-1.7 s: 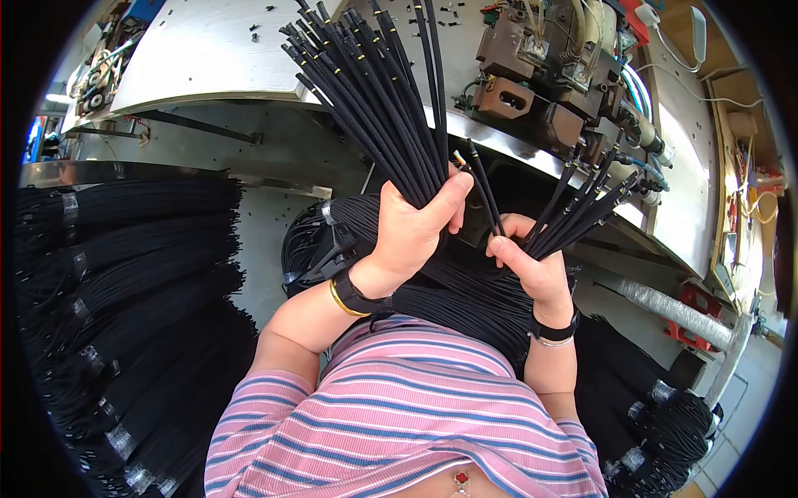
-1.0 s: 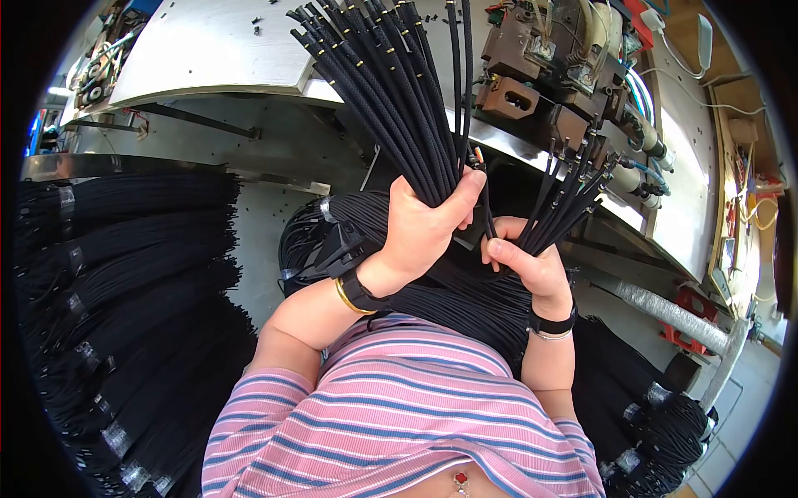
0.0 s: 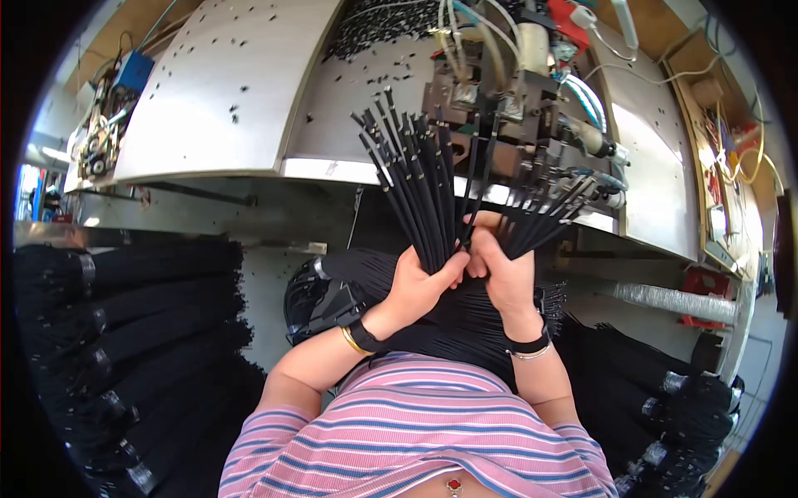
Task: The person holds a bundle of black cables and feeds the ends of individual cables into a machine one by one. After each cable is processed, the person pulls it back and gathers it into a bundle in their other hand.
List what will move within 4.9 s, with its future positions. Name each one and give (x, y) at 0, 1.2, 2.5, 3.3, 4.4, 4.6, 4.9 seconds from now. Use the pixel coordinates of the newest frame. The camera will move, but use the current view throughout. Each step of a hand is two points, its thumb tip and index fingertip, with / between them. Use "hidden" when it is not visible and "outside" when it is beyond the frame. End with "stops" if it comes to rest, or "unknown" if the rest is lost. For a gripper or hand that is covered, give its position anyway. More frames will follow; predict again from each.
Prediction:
bundle of black cables: (419, 193) (383, 194) (399, 190) (396, 177) (398, 185) (401, 187) (404, 189)
bundle of black cables: (539, 217) (505, 195) (503, 192) (509, 181) (508, 186) (501, 189) (511, 198)
left hand: (461, 251)/(462, 254) (438, 246)/(442, 244) (443, 243)/(445, 238) (443, 235)/(442, 232) (443, 245)/(444, 238) stops
right hand: (478, 233)/(477, 241) (455, 216)/(448, 222) (451, 218)/(446, 221) (455, 204)/(448, 209) (453, 213)/(448, 215) stops

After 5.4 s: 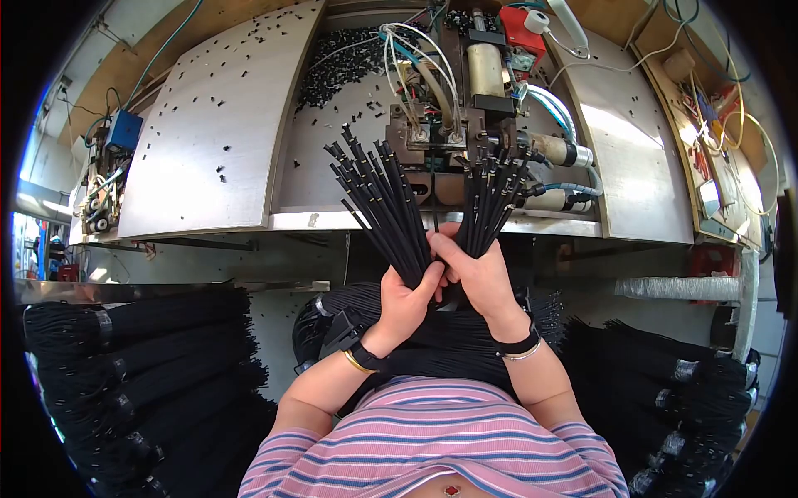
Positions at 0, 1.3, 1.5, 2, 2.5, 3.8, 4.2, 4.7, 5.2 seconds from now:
bundle of black cables: (387, 214) (384, 207) (384, 203) (379, 192) (385, 201) (376, 215) (309, 265) (334, 225) (390, 228)
bundle of black cables: (491, 202) (492, 206) (505, 205) (496, 187) (486, 194) (494, 203) (464, 245) hidden hidden
left hand: (435, 264)/(440, 255) (437, 256)/(441, 250) (437, 256)/(437, 251) (431, 244)/(429, 241) (441, 254)/(442, 240) (429, 259)/(432, 259) (373, 271)/(385, 277) (406, 270)/(411, 278) (436, 272)/(443, 273)
right hand: (438, 236)/(435, 239) (438, 238)/(435, 237) (445, 234)/(440, 236) (443, 218)/(439, 223) (433, 239)/(431, 234) (440, 236)/(438, 239) (425, 263)/(431, 255) (416, 265)/(431, 251) (445, 258)/(436, 258)

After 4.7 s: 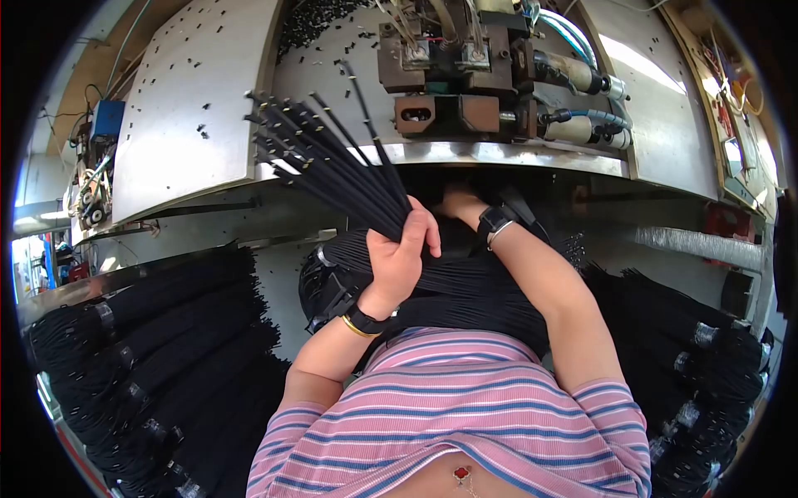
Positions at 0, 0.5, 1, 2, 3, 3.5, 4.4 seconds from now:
bundle of black cables: (339, 172) (399, 171) (370, 160) (390, 164) (403, 162) (391, 157) (395, 158)
bundle of black cables: hidden hidden (448, 140) (475, 157) (486, 176) (484, 155) (484, 153)
left hand: (419, 213)/(425, 222) (450, 215)/(458, 215) (437, 196)/(441, 200) (437, 199)/(442, 195) (445, 210)/(452, 208) (439, 200)/(445, 188) (440, 201)/(448, 194)
right hand: (429, 209)/(443, 193) (460, 199)/(450, 199) (450, 173)/(442, 174) (442, 174)/(431, 174) (446, 187)/(437, 189) (450, 170)/(438, 178) (447, 176)/(440, 180)

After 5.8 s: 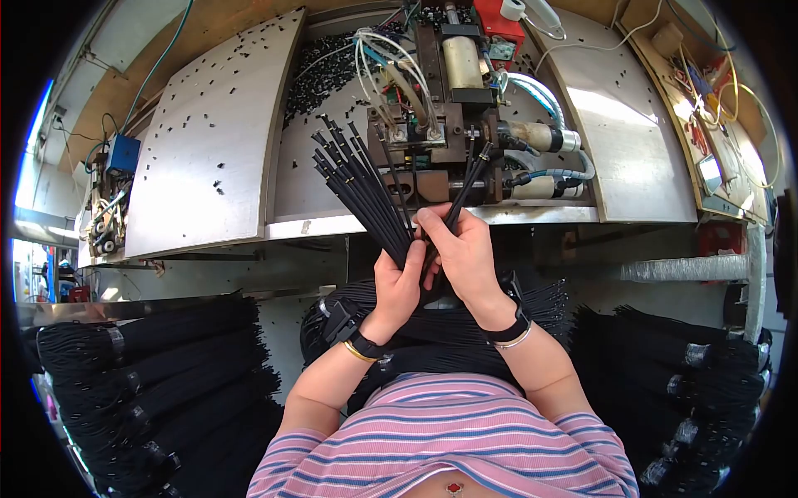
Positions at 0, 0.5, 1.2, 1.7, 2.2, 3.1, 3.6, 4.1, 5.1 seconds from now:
bundle of black cables: (369, 197) (379, 211) (379, 205) (378, 223) (381, 213) (375, 203) (388, 241) (385, 232) (381, 222)
bundle of black cables: (468, 184) (472, 205) (456, 201) (469, 208) (463, 199) (463, 184) (482, 220) (476, 210) (474, 201)
left hand: (417, 242)/(426, 233) (427, 257)/(433, 247) (426, 251)/(432, 242) (428, 266)/(434, 251) (428, 260)/(435, 252) (427, 250)/(431, 238) (436, 278)/(442, 267) (431, 274)/(439, 262) (428, 263)/(439, 255)
right hand: (428, 212)/(420, 221) (435, 229)/(426, 238) (424, 227)/(419, 232) (431, 237)/(427, 243) (425, 236)/(422, 242) (426, 217)/(421, 222) (439, 248)/(435, 251) (436, 241)/(430, 246) (431, 234)/(427, 239)

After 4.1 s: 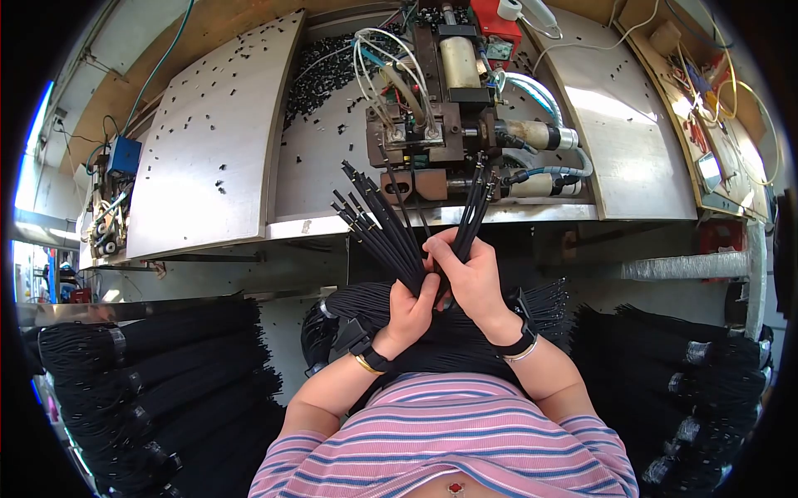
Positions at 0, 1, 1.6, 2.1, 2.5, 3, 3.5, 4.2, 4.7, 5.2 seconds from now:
bundle of black cables: (385, 234) (381, 224) (386, 225) (375, 210) (381, 212) (380, 233) (381, 227) (361, 202) (369, 198) (378, 233)
bundle of black cables: (473, 212) (471, 203) (481, 207) (469, 188) (461, 194) (475, 206) (467, 202) (472, 178) (464, 178) (472, 211)
left hand: (430, 275)/(438, 263) (427, 264)/(438, 256) (431, 265)/(442, 257) (421, 252)/(430, 240) (426, 258)/(434, 250) (426, 271)/(435, 254) (425, 265)/(437, 257) (411, 241)/(424, 228) (410, 235)/(420, 219) (421, 268)/(429, 249)
right hand: (434, 242)/(429, 247) (429, 235)/(425, 241) (437, 238)/(433, 243) (427, 223)/(424, 230) (422, 232)/(419, 235) (431, 238)/(426, 247) (426, 238)/(423, 246) (425, 210)/(417, 219) (418, 211)/(410, 218) (430, 243)/(426, 246)

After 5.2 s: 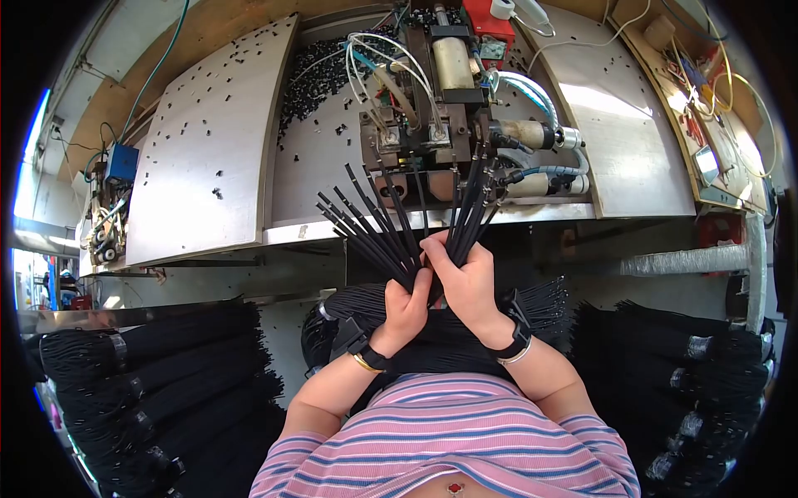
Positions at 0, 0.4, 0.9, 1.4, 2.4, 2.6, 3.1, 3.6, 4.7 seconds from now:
bundle of black cables: (378, 234) (371, 228) (373, 231) (350, 213) (370, 232) (371, 231) (365, 224) (349, 201) (368, 226)
bundle of black cables: (473, 209) (462, 200) (477, 206) (462, 178) (462, 204) (461, 200) (475, 200) (463, 177) hidden
left hand: (423, 269)/(430, 250) (420, 264)/(430, 250) (419, 263)/(432, 260) (404, 244)/(420, 241) (417, 262)/(430, 260) (417, 261)/(430, 259) (414, 253)/(429, 254) (396, 233)/(410, 230) (411, 257)/(422, 249)
right hand: (431, 243)/(427, 247) (425, 238)/(421, 242) (428, 242)/(423, 243) (416, 214)/(410, 222) (422, 239)/(416, 244) (421, 238)/(417, 243) (425, 235)/(419, 239) (415, 210)/(409, 215) unknown

